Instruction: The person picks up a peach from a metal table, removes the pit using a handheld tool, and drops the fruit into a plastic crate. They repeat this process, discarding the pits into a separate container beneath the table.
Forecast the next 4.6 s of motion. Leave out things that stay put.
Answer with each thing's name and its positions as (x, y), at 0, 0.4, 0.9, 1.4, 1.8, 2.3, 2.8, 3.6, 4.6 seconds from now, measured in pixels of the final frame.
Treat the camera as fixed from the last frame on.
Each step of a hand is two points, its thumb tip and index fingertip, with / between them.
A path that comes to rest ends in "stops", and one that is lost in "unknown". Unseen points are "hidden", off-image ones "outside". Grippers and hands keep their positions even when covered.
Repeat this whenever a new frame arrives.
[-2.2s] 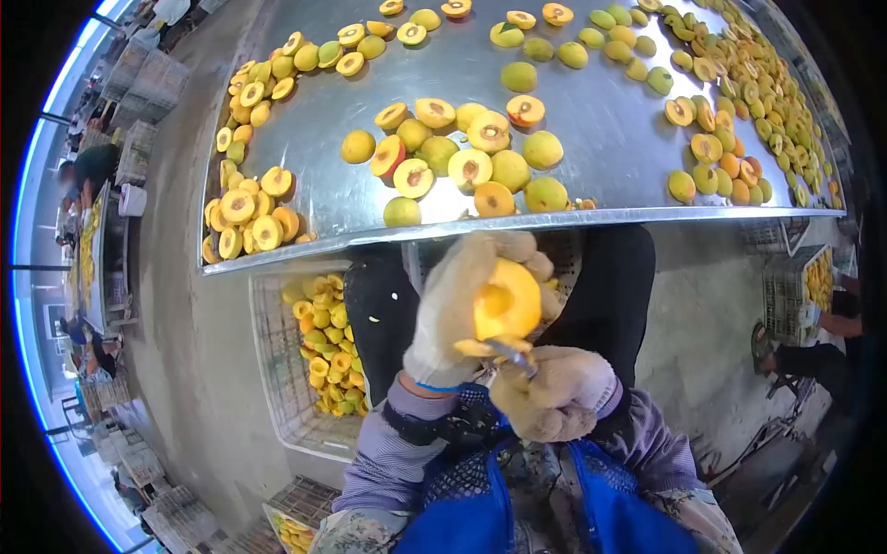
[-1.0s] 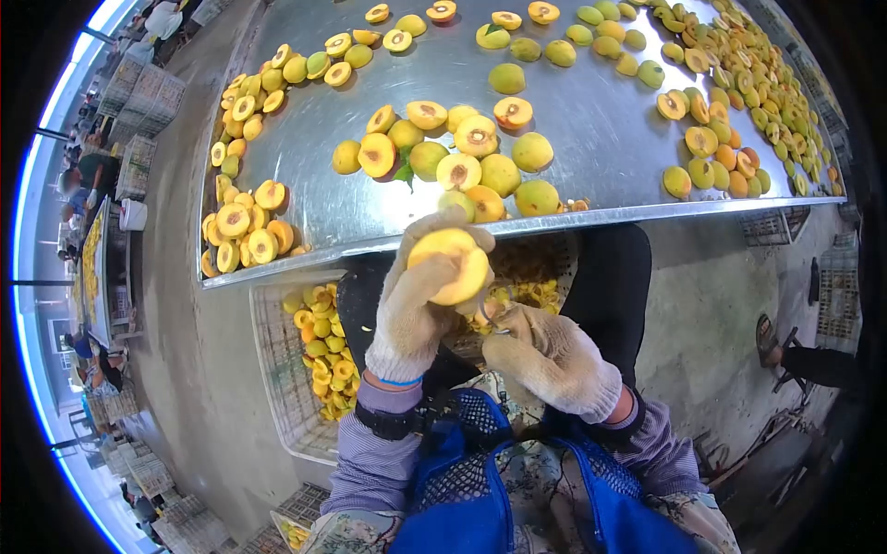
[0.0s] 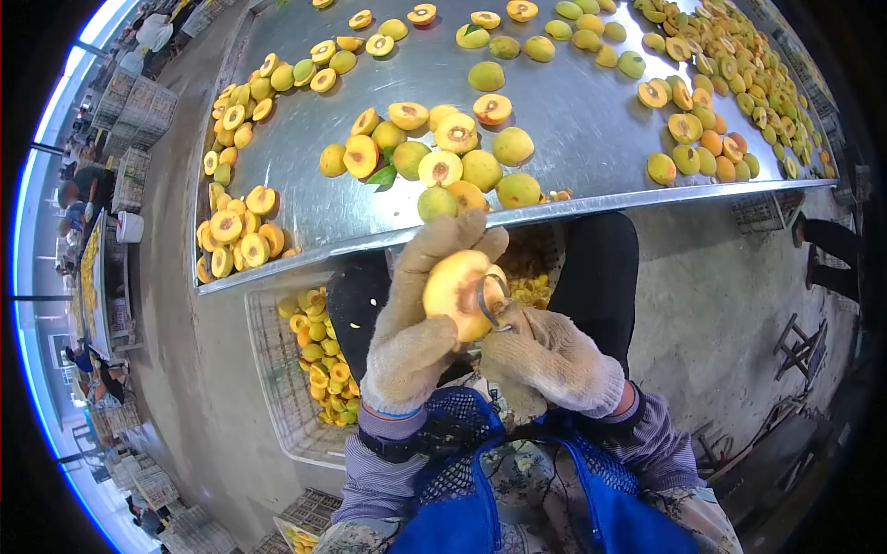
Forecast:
metal loop pitting tool: (496, 316) (475, 331) (480, 345) (488, 350) (492, 361) (508, 387) (524, 413) (510, 367) (494, 308)
pale yellow peach half: (463, 294) (450, 300) (462, 315) (478, 304) (489, 321) (490, 373) (536, 417) hidden hidden
left hand: (446, 318)/(454, 213) (381, 251)/(466, 247) (463, 288)/(493, 258) (469, 314)/(479, 258) (473, 306)/(487, 260) (534, 347)/(553, 322) (493, 377)/(563, 367) (312, 316)/(305, 292) (457, 229)/(455, 214)
right hand: (491, 345)/(501, 364) (471, 371)/(480, 365) (472, 380)/(479, 371) (479, 374)/(488, 397) (495, 374)/(514, 419) (536, 393)/(544, 441) (538, 435)/(540, 470) (516, 395)/(537, 419) (494, 338)/(507, 334)

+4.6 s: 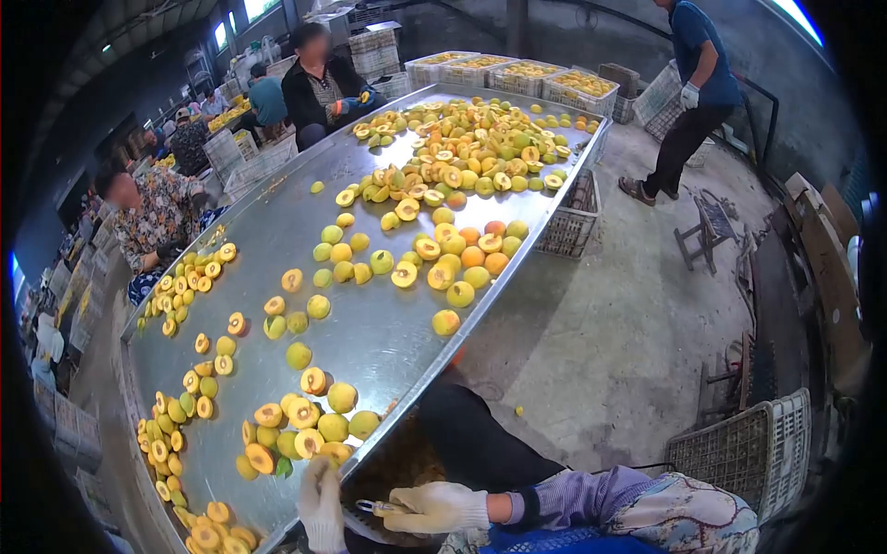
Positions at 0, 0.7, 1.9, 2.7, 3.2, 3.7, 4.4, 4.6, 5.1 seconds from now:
metal loop pitting tool: (380, 508) (374, 506) (382, 514) (371, 535) (359, 546) (378, 537) (381, 512) (380, 513) (382, 531)
yellow-green peach half: (309, 443) (309, 442) (345, 547) (297, 492) (313, 525) (334, 536) (347, 541) (360, 537) (345, 534)
left hand: (333, 477)/(329, 467) (319, 453)/(308, 433) (322, 544)/(332, 525) (286, 485)/(286, 481) (296, 521)/(307, 509) (284, 537)/(309, 508) (336, 540)/(335, 515) (349, 538)/(342, 516) (305, 534)/(323, 512)
right hand: (389, 524)/(408, 516) (380, 517)/(391, 520) (387, 529)/(401, 530) (374, 545)/(389, 549) outside outside/(390, 549) (383, 545)/(376, 528) (382, 540)/(372, 515) outside/(396, 548)

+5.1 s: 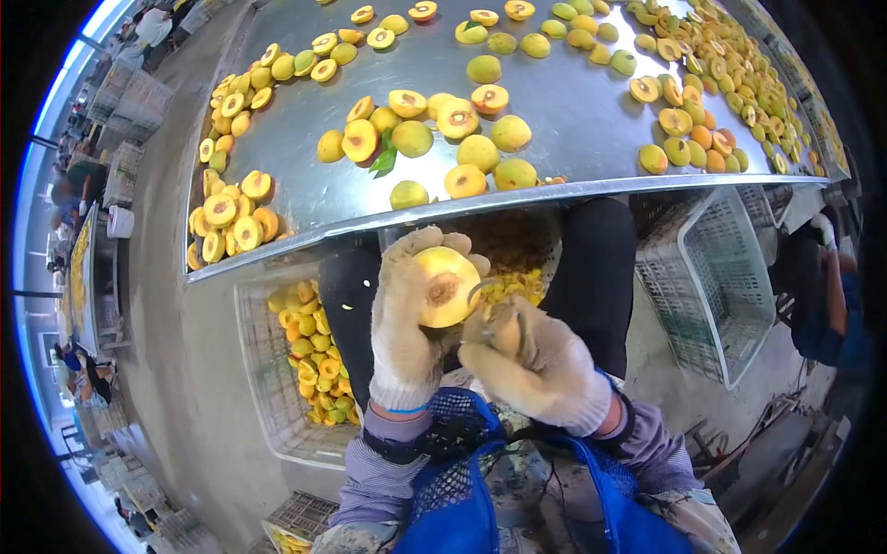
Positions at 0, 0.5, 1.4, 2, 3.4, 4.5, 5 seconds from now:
metal loop pitting tool: (492, 312) (471, 330) (510, 345) (512, 325) (471, 304) (508, 278) (534, 262)
yellow-green peach half: (443, 287) (454, 301) (500, 295) (474, 296) hidden hidden hidden
orange peach half: (466, 183) (466, 183) (466, 183) (466, 183) (466, 183) (520, 229) (483, 241)
left hand: (396, 255)/(432, 237) (408, 293)/(437, 243) (497, 302)/(499, 246) (515, 278)/(519, 245) (443, 185)/(410, 165) (496, 194)/(518, 200) (482, 241)/(483, 206)
right hand: (471, 363)/(483, 345) (464, 367)/(472, 350) (486, 375)/(499, 409) (496, 349)/(503, 395) (472, 334)/(491, 363) (502, 308)/(507, 329) (520, 287)/(513, 296)

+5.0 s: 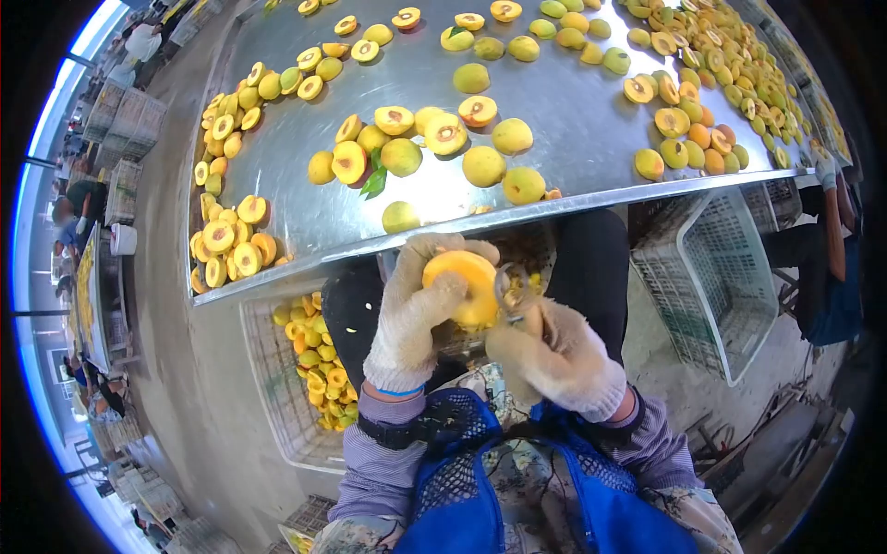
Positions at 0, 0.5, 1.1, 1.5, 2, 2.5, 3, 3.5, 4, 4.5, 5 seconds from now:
metal loop pitting tool: (514, 305) (482, 315) (495, 329) (495, 323) (525, 332) (507, 318) (501, 335) (518, 355) (529, 339) (522, 352) (524, 354)
orange peach half: (463, 287) (470, 283) (488, 299) (485, 298) (517, 310) (503, 289) (503, 300) (518, 320) (526, 318) (505, 328) (520, 329)
left hand: (462, 287)/(465, 243) (420, 255)/(455, 222) (452, 303)/(482, 240) (439, 313)/(468, 244) (534, 356)/(532, 274) (469, 306)/(500, 239) (475, 283)/(508, 237) (514, 334)/(526, 272) (534, 307)/(565, 280) (528, 309)/(545, 287) (560, 351)/(571, 323)
right hand: (499, 333)/(494, 336) (471, 346)/(482, 346) (483, 370)/(484, 390) (480, 363)/(483, 360) (507, 377)/(523, 402) (486, 352)/(498, 374) (486, 373)/(498, 394) (484, 378)/(493, 398) (509, 369)/(537, 406) (516, 382)/(531, 408) (521, 361)/(518, 388)

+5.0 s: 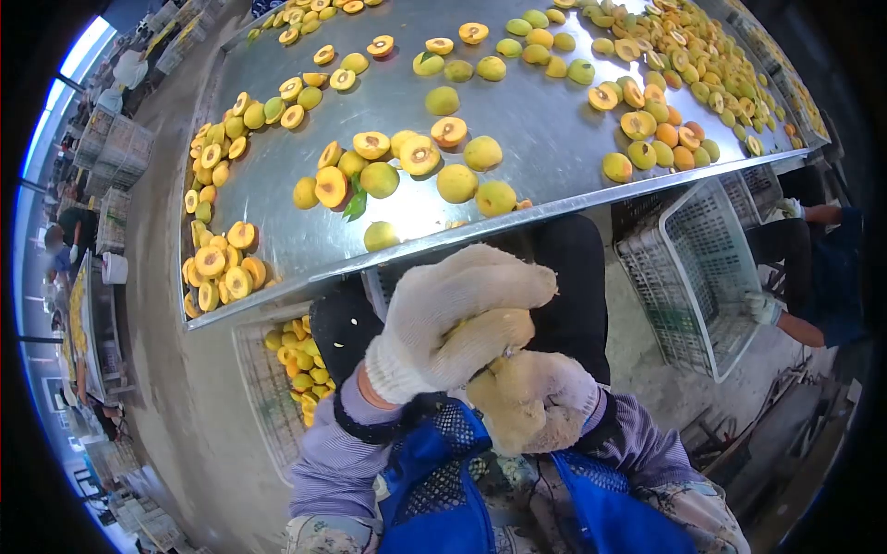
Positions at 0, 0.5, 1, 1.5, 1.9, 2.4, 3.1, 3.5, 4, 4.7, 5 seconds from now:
metal loop pitting tool: (494, 346) (497, 348) (481, 336) (444, 313) (440, 302) (438, 315) (450, 336) (478, 344) (476, 348) (429, 342) (453, 301)
orange peach half: (485, 320) (498, 319) (340, 311) hidden hidden hidden hidden hidden hidden hidden hidden
green-skinned peach half: (381, 237) (381, 237) (381, 237) (387, 226) (374, 215) (417, 292) (451, 307) (468, 314) (486, 321) (193, 305) (193, 305)
left hand: (522, 337)/(530, 309) (480, 311)/(516, 281) (309, 290)/(334, 278) (400, 220)/(379, 215) (362, 204)/(379, 194) (367, 255)/(429, 244) (384, 285)/(427, 244) (463, 285)/(468, 262) (454, 270)/(498, 277) (314, 230)/(293, 212) (342, 157)/(324, 144)
right hand: (494, 355)/(494, 381) (493, 369)/(486, 395) (499, 364)/(497, 396) (452, 374)/(454, 368) (436, 343)/(446, 355) (427, 348)/(448, 359) (446, 371)/(456, 381) (467, 377)/(476, 398) (487, 368)/(472, 388) (443, 377)/(444, 381) (451, 336)/(460, 347)

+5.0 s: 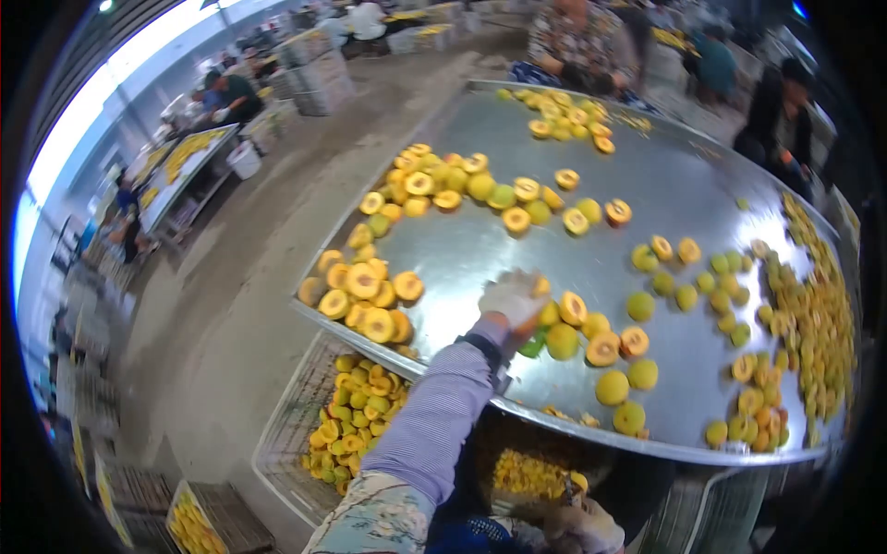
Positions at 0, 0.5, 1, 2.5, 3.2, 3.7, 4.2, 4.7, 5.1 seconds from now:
metal loop pitting tool: (571, 492) (571, 486) (575, 504) outside hidden hidden outside (550, 526) (557, 507)
golden peach half: (538, 287) (566, 330) (579, 457) (580, 544) outside (580, 552) (556, 505) (381, 412) hidden
red-blushed peach half: (524, 323) (524, 323) (524, 323) (524, 323) (524, 323) (524, 323) (524, 323) (524, 323) (538, 370)
left hand: (545, 300)/(535, 273) (575, 346)/(568, 321) (592, 488)/(591, 453) outside/(605, 515) outside (615, 551)/(619, 535) (556, 471)/(586, 477) (397, 415)/(393, 406) (548, 377)/(528, 341)
right hand: (552, 514)/(551, 524) (550, 511)/(551, 522) (553, 510)/(555, 518) outside outside outside outside (536, 553)/outside (539, 533)/(540, 535)

